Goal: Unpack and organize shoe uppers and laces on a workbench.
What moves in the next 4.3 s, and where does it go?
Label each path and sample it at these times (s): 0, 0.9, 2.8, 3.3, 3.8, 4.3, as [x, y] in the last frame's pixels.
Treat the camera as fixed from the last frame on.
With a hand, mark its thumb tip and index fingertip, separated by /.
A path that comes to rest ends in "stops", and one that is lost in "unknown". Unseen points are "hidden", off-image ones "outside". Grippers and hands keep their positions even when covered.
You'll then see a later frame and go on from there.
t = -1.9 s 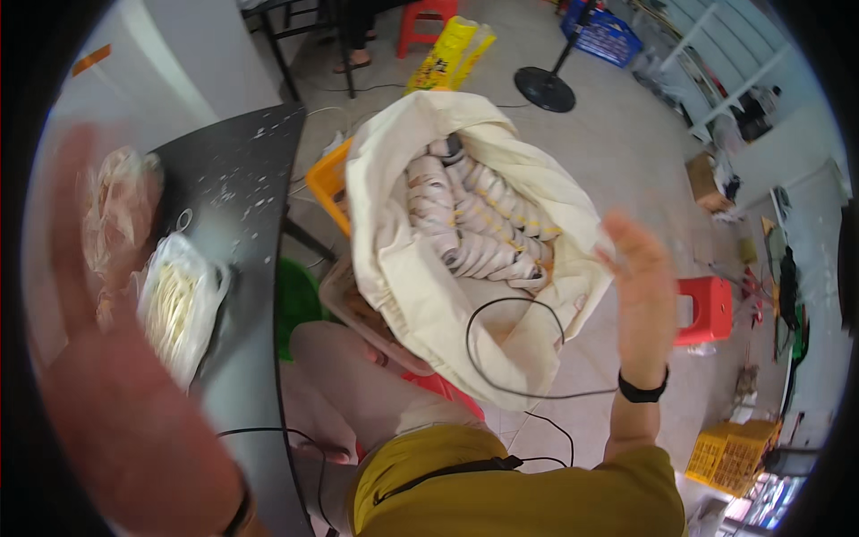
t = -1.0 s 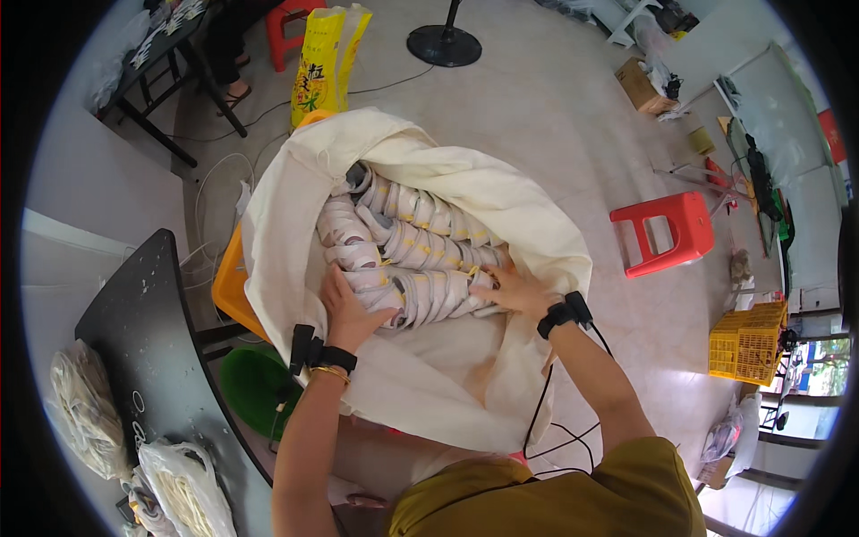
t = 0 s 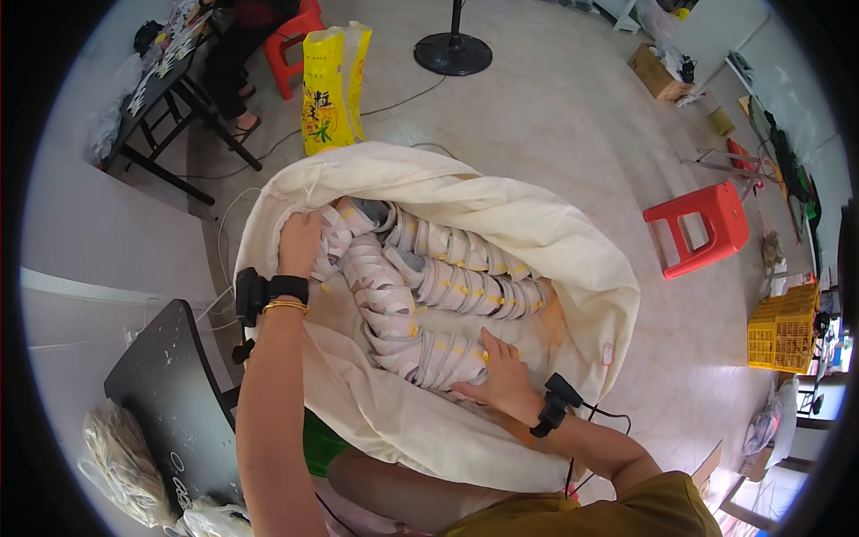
large bunch of nested shoe uppers: [396, 315] [399, 326] [423, 291] hidden outside outside
left hand: [319, 213]/[308, 216] [344, 247]/[336, 227] [386, 327]/[366, 284] unknown
right hand: [457, 390]/[487, 331] [457, 390]/[479, 335] [471, 375]/[462, 294] unknown

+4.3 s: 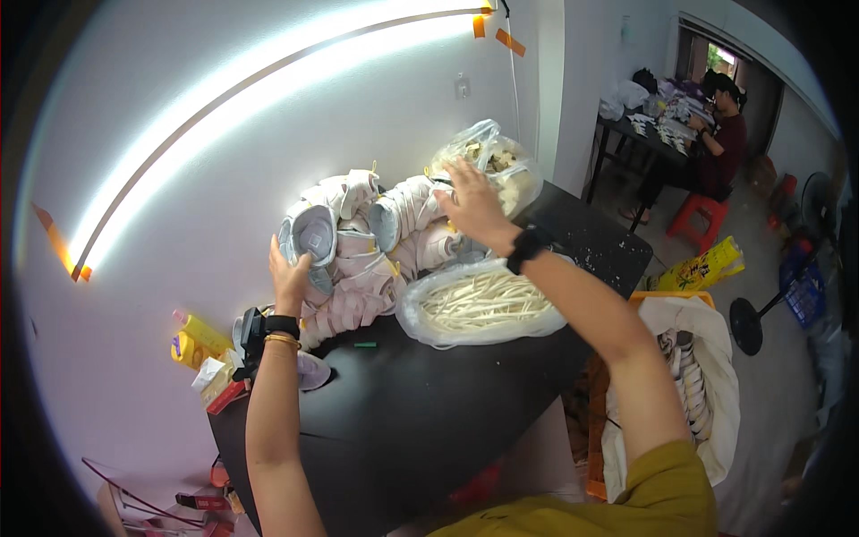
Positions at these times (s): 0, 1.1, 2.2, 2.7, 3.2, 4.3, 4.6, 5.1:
large bunch of nested shoe uppers: [362, 226] [322, 215] stops
stack of nested shoe uppers: [694, 383] [694, 383] [688, 384] [692, 386] [690, 388] [682, 389] [684, 398] [665, 413]
stack of nested shoe uppers: [674, 397] [674, 397] [670, 403] [674, 403] [670, 406] [656, 410] [647, 422] [624, 438]
left hand: [308, 254]/[273, 239] [654, 364]/[656, 355] [657, 359]/[658, 346] [677, 369]/[671, 353] [656, 383]/[656, 374] [648, 382]/[647, 378] [648, 389]/[647, 385] [622, 399]/[620, 396]
right hand: [435, 197]/[445, 165] [686, 442]/[690, 443] [689, 439]/[691, 444] [699, 434]/[699, 441] [703, 417]/[702, 424] [696, 421]/[696, 420] [696, 437]/[689, 434] [678, 448]/[665, 448]

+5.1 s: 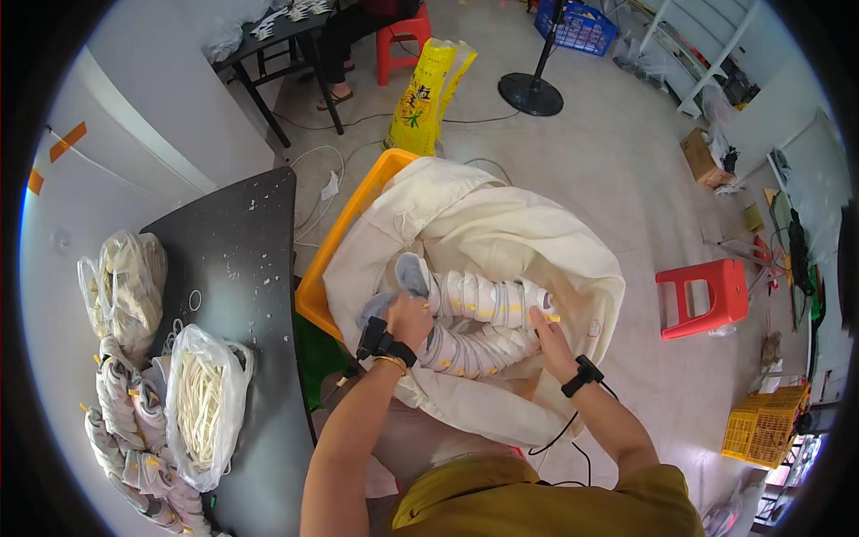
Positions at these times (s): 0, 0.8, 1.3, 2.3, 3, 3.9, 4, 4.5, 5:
stack of nested shoe uppers: [481, 298] [477, 298] [477, 283] [516, 220] [118, 401] stops
left hand: [427, 313]/[423, 310] [434, 317]/[426, 314] [434, 307]/[423, 304] [448, 260]/[447, 263] [128, 447]/[125, 448] [227, 474]/[193, 458] [238, 464]/[207, 449] [373, 412]/[368, 382] [419, 347]/[406, 300]
right hand: [536, 311]/[524, 312] [527, 317]/[511, 319] [533, 293]/[520, 302] [590, 263]/[584, 249] [140, 358]/[144, 320] [245, 408]/[209, 364] [297, 405]/[263, 365] [540, 314]/[544, 293] [499, 357]/[526, 309]

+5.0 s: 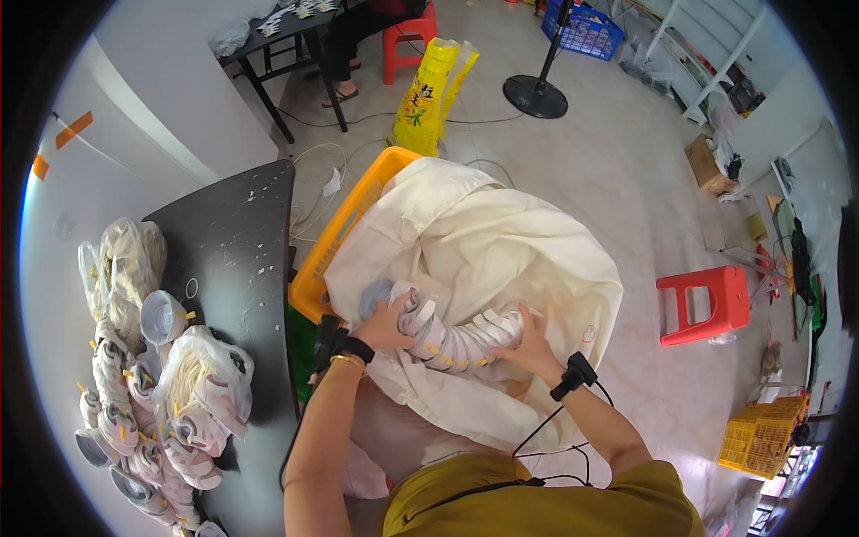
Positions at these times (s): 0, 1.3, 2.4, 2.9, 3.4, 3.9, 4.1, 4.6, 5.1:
cream cloth sack: [476, 298] [476, 298] [477, 302] [474, 321] [466, 316] [455, 336] [478, 321] [519, 272] [666, 143]
stack of nested shoe uppers: [450, 338] [132, 418] [146, 399] stops
left hand: [412, 342]/[401, 294] [157, 495]/[131, 507] [202, 451]/[209, 458] [382, 351]/[371, 305] [228, 290]/[242, 257] [172, 344]/[140, 288] [190, 297]/[202, 251] [645, 362]/[680, 310] [197, 448]/[199, 424]
right hand: [492, 353]/[522, 306] [135, 397]/[90, 329] [420, 403]/[425, 376] [408, 459]/[396, 448] [488, 421]/[482, 394] [535, 444]/[531, 406] [649, 352]/[655, 328] [617, 284]/[607, 233] [731, 135]/[734, 114]

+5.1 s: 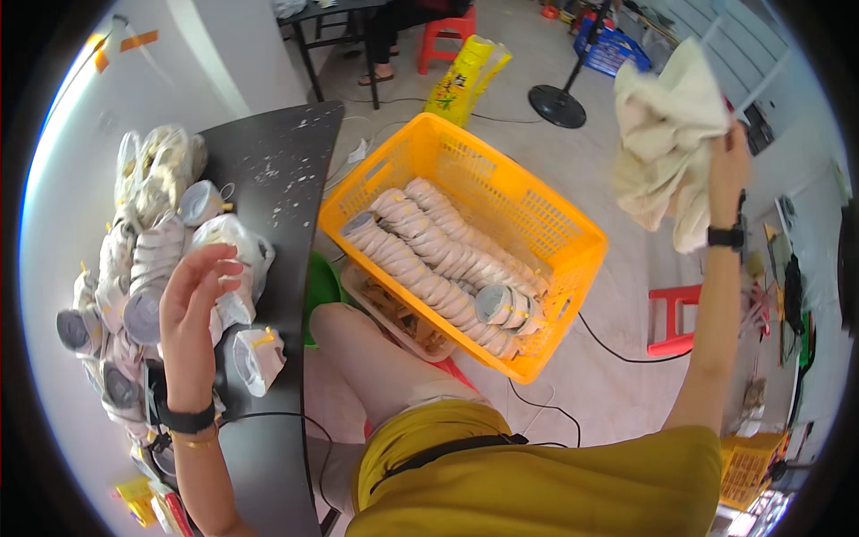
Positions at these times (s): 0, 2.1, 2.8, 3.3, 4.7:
cream cloth sack: [667, 145] hidden [545, 238] stops
white shoe upper with yellow tab: [258, 360] [258, 360] [225, 408] [255, 453] [229, 467]
small bunch of shoe uppers: hidden [191, 394] [191, 394] [191, 394] [165, 339]
right hand: [715, 128]/[719, 113] [294, 412]/[253, 420] [237, 405]/[227, 393] [263, 448]/[230, 425] [153, 345]/[141, 308]

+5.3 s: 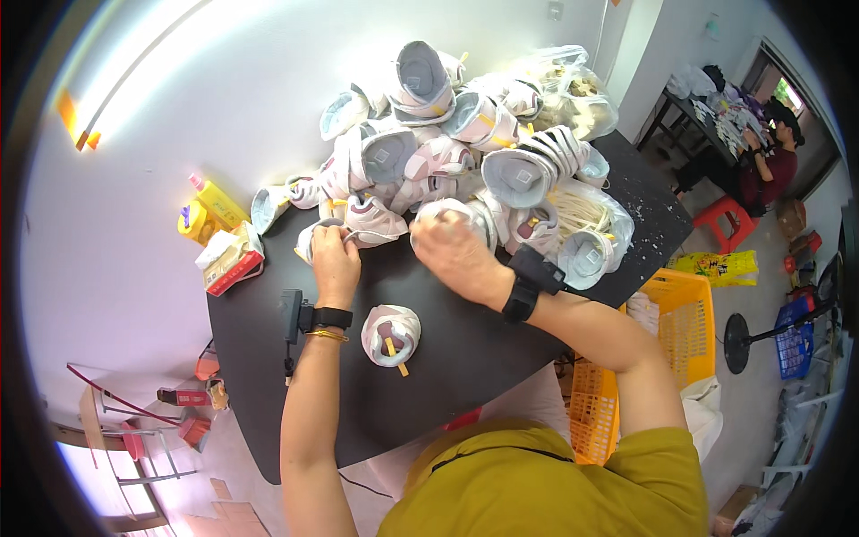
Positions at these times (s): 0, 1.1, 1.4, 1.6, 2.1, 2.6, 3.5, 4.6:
white shoe upper with grey lining: [365, 223] [336, 239] [343, 242] stops
white shoe upper with grey lining: [584, 258] [584, 258] [584, 258] [585, 260] [559, 304] [497, 296] stops
laced white shoe upper: hidden hidden hidden hidden hidden hidden [643, 406] [677, 367]
left hand: [347, 241]/[343, 237] [344, 277]/[336, 273] [379, 308]/[368, 284] [444, 346]/[444, 324] [492, 372]/[495, 352] [496, 359]/[504, 321] [511, 374]/[528, 351] [482, 379]/[492, 370]
right hand: [435, 256]/[423, 240] [400, 275]/[395, 267] [582, 228]/[580, 222] [608, 249]/[618, 240] [581, 288]/[587, 266] [622, 358]/[616, 345] [664, 410]/[657, 394] [681, 376]/[678, 370]

